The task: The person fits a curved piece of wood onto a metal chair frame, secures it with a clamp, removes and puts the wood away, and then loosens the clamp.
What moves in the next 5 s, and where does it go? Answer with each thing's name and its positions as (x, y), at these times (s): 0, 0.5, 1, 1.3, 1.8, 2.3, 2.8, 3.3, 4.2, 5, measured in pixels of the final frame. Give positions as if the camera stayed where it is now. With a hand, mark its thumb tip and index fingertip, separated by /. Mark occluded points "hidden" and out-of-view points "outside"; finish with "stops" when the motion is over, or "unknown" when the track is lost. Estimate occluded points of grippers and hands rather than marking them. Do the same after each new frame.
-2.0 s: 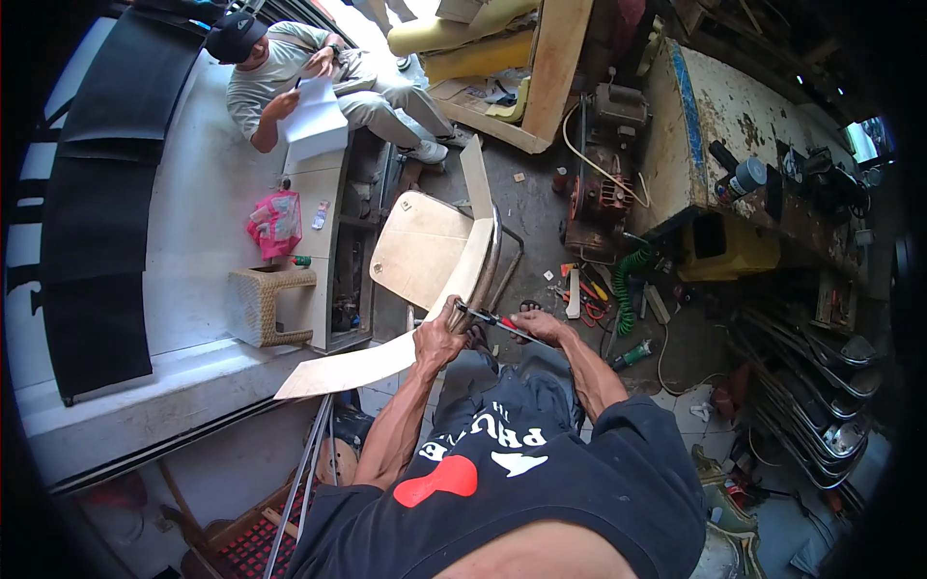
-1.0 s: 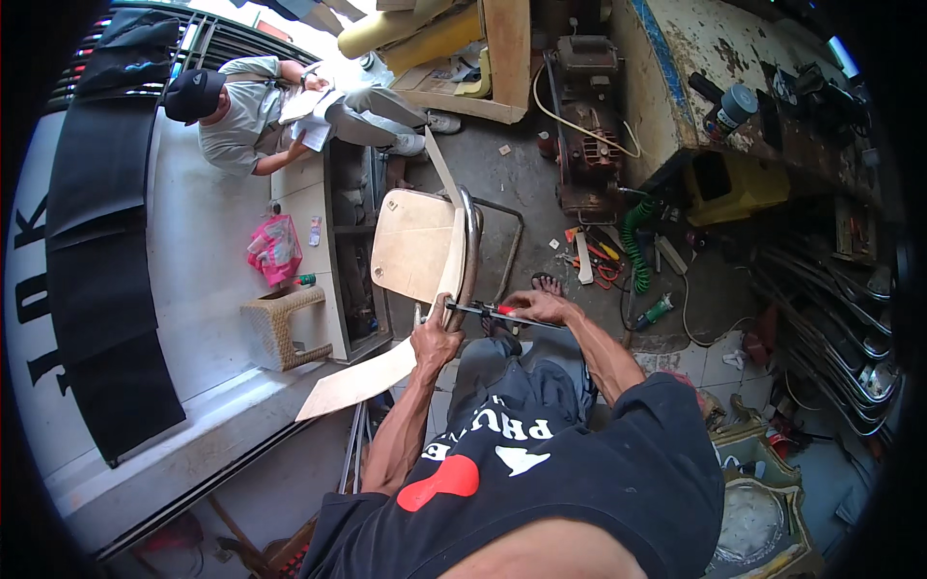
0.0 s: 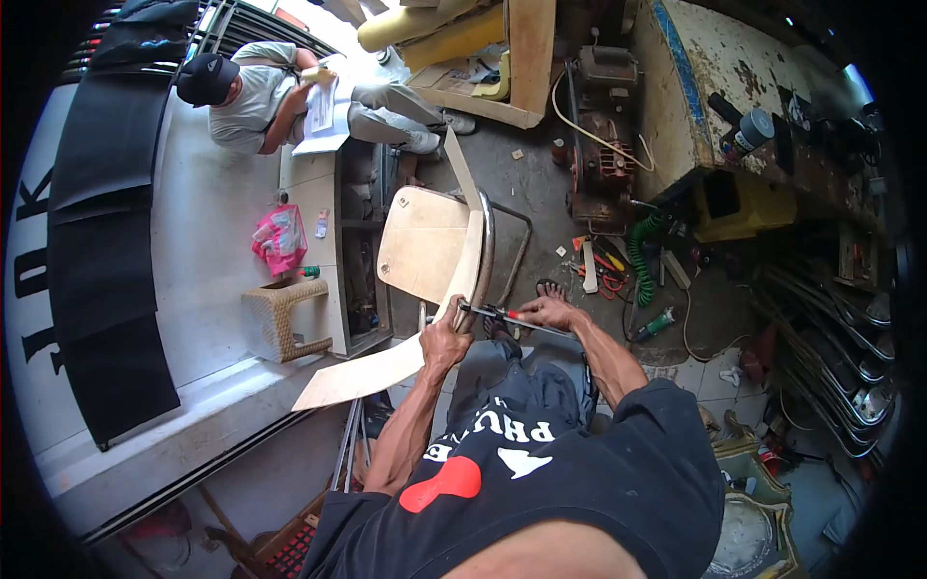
red-handled metal bar clamp: (500, 314) (499, 315) (500, 320) (500, 319) (499, 322) (495, 342) (497, 344) stops
right hand: (516, 318)/(514, 317) (514, 317)/(510, 316) (514, 316)/(513, 325) (513, 320)/(512, 320) (510, 335)/(504, 322) (505, 339)/(508, 332) (505, 342)/(505, 337) (507, 350)/(518, 359) (506, 350)/(513, 354) (505, 328)/(509, 349)

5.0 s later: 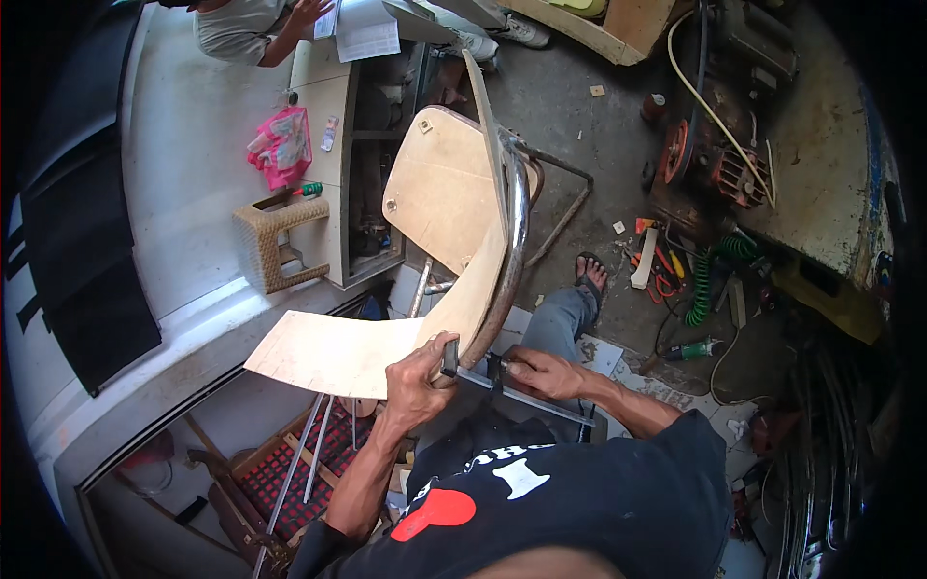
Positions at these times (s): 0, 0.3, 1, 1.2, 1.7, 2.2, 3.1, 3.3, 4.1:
curved plywood strip: (461, 311) (463, 310) (462, 313) (468, 321) (470, 318) (479, 313) (467, 330) (464, 331) (468, 338)
red-handled metal bar clamp: (497, 376) (499, 375) (509, 368) (517, 369) stops
left hand: (448, 379)/(452, 333) (447, 380)/(453, 336) (443, 394)/(445, 344) (413, 384)/(413, 350) (439, 374)/(433, 354) (445, 375)/(437, 357) unknown
right hand: (509, 363)/(509, 384) (509, 359)/(512, 383) (524, 368)/(540, 358) (537, 383)/(522, 362) (533, 304)/(515, 283) (537, 299)/(517, 288) (513, 315)/(510, 303) stops

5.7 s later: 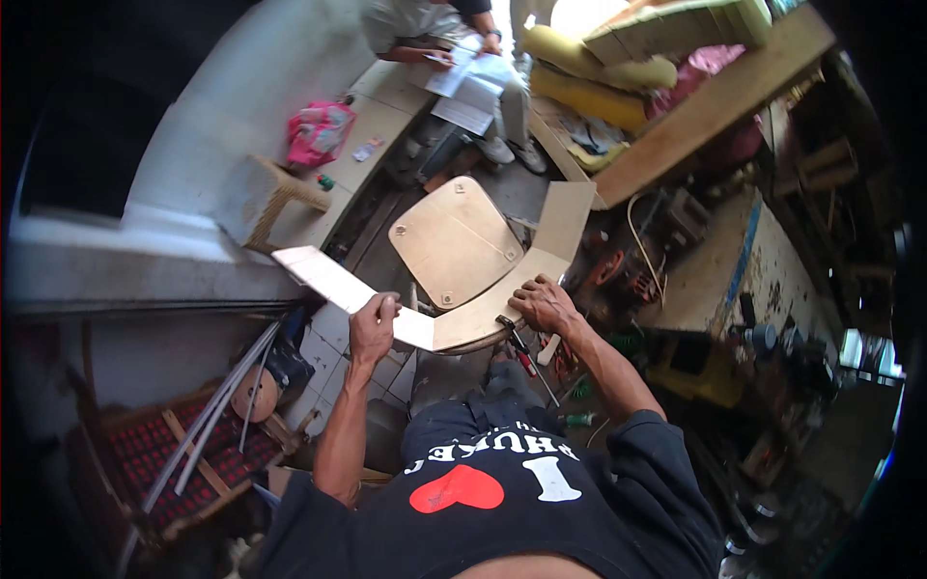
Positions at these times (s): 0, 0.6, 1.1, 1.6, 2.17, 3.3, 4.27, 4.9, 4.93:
left hand: (389, 299)/(394, 300) (415, 386)/(422, 387) (403, 411)/(400, 410) (450, 394)/(450, 383) (506, 406)/(501, 400) (473, 403)/(472, 396) (474, 416)/(476, 406) (486, 405)/(475, 384) (487, 406)/(477, 388)
right hand: (521, 307)/(521, 305) (573, 321)/(583, 293) (519, 437)/(523, 435) (520, 405)/(516, 397) (562, 418)/(561, 415) (552, 448)/(545, 451) (562, 458)/(564, 448) (576, 453)/(576, 446) (577, 451)/(577, 446)

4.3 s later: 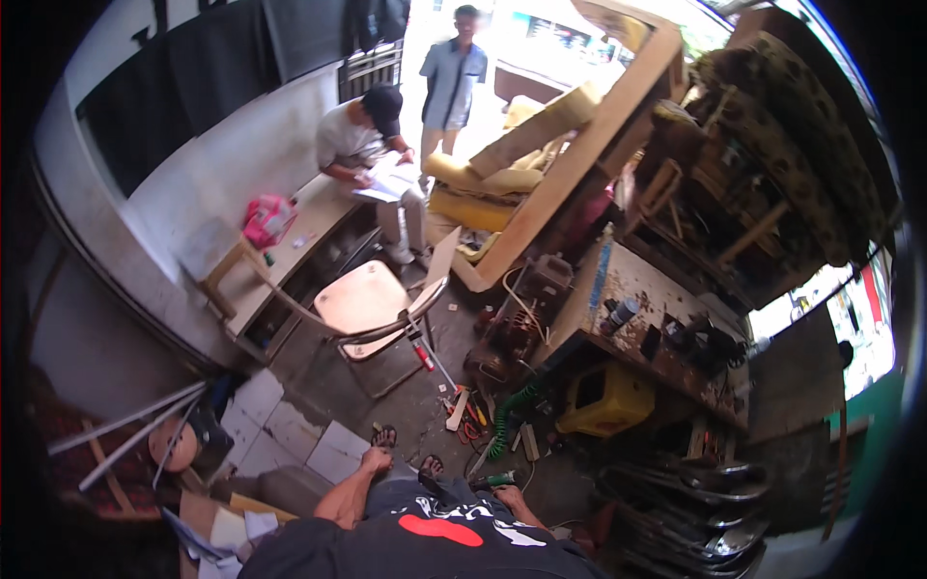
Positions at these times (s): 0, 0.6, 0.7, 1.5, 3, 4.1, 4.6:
curved plywood strip: (372, 331) (372, 331) (372, 331) (389, 325) stops
left hand: (392, 459)/(393, 453) (403, 450)/(391, 434) (403, 449)/(393, 437) (402, 347)/(411, 318) (398, 355)/(399, 338) stops
right hand: (490, 495)/(490, 489) (501, 481)/(500, 479) (502, 481)/(501, 479) (441, 372)/(437, 367) (431, 386)/(431, 383) (435, 385)/(436, 377) (428, 387)/(427, 385)

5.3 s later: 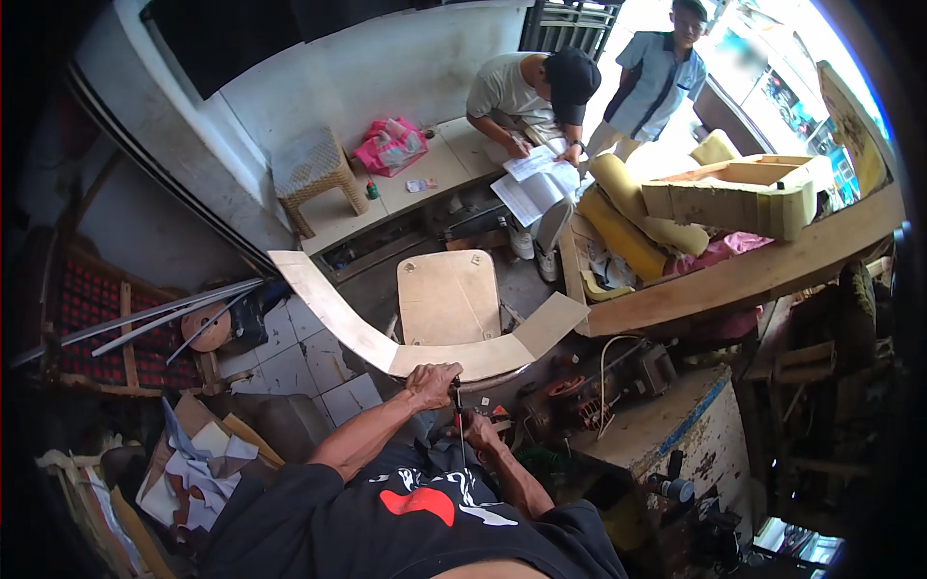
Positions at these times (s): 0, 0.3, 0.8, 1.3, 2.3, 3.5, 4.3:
red-handled metal bar clamp: (458, 414) (457, 416) (456, 416) (459, 415) (456, 409) (456, 403) (446, 399)
left hand: (444, 391)/(457, 372) (443, 392)/(453, 375) (444, 392)/(455, 374) (448, 392)/(460, 370) (451, 397)/(463, 367) (438, 380)/(446, 365) (435, 372)/(447, 364)
right hand: (451, 430)/(456, 421) (452, 435)/(457, 425) (448, 432)/(453, 424) (447, 429)/(454, 421) (449, 419)/(453, 409) (447, 419)/(458, 407) (444, 412)/(462, 403)

